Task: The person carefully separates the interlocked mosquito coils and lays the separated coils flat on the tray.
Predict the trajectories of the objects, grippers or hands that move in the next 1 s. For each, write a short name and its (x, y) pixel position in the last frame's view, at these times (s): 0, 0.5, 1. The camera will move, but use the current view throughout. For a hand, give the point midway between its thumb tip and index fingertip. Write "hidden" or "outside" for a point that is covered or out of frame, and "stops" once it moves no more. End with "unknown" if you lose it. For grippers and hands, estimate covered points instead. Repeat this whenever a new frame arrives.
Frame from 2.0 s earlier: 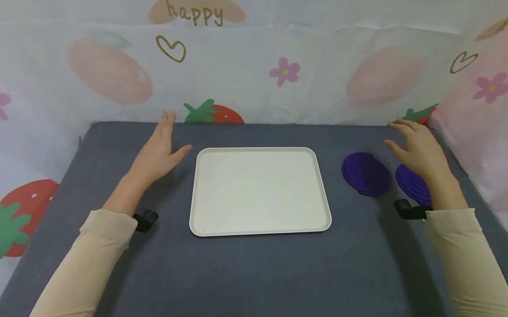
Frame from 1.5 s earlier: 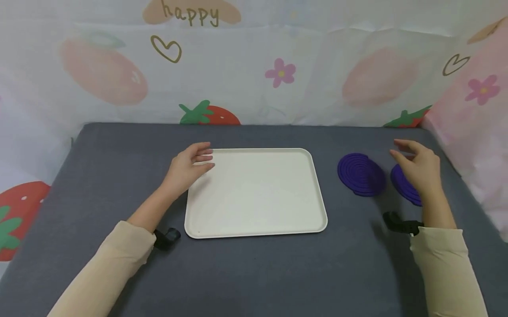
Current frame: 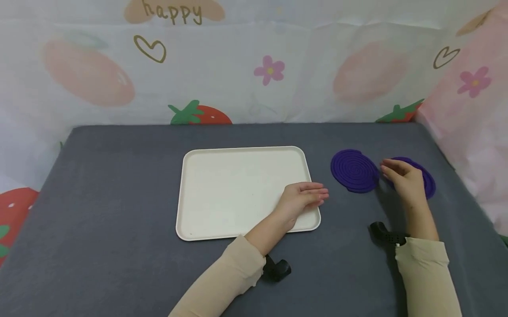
left hand: (315, 188) (329, 184) unknown

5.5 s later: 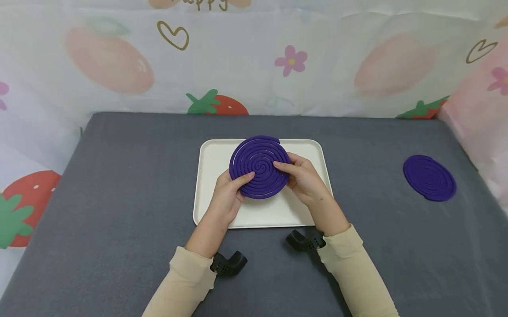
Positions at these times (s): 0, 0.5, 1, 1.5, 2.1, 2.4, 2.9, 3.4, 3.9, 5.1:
purple spiral mosquito coil: (260, 167) (261, 168) (262, 170) (262, 169) (261, 167) (263, 165) (263, 165) (263, 166) (263, 165) (265, 154)
purple spiral mosquito coil: (261, 167) (262, 168) (263, 170) (264, 169) (262, 167) (265, 165) (264, 165) (264, 166) (264, 165) (267, 154)
left hand: (250, 167) (250, 168) (251, 169) (252, 169) (246, 164) (241, 162) (239, 163) (239, 163) (238, 161) (250, 166)
right hand: (269, 159) (271, 162) (273, 165) (274, 164) (283, 161) (284, 160) (284, 159) (284, 160) (285, 161) (287, 157)

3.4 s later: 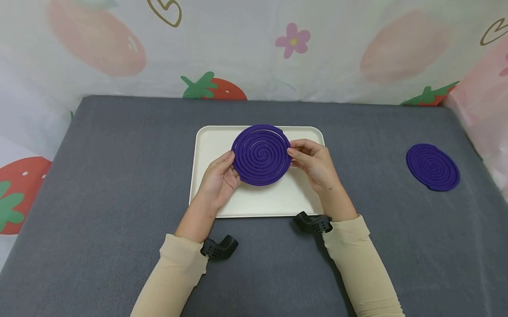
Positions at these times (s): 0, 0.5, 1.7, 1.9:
purple spiral mosquito coil: (261, 155) (261, 154) (264, 143) (263, 143)
purple spiral mosquito coil: (263, 155) (263, 154) (266, 143) (264, 143)
left hand: (236, 152) (236, 149) (248, 156) (250, 156)

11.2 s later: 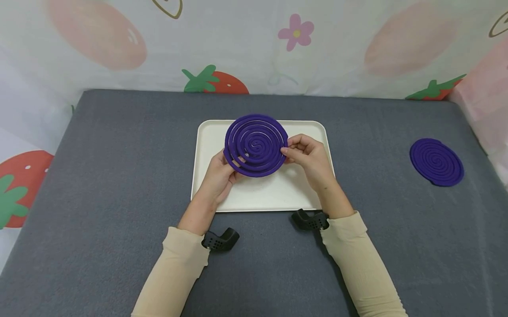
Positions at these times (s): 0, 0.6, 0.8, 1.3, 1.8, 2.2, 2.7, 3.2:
purple spiral mosquito coil: hidden (254, 146) (255, 146) (253, 146) (253, 149) (250, 143) (246, 140) (244, 139)
purple spiral mosquito coil: hidden (255, 146) (256, 146) (255, 146) (258, 152) (262, 143) (262, 137) (267, 137)

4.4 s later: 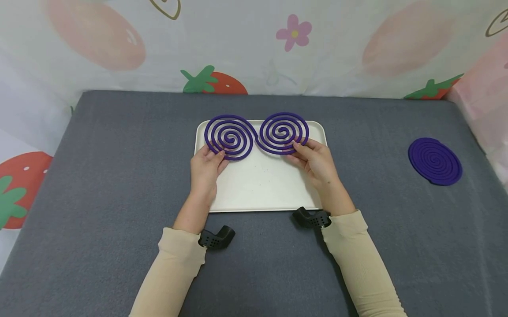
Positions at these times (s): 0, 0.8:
right hand: (287, 143) (299, 137)

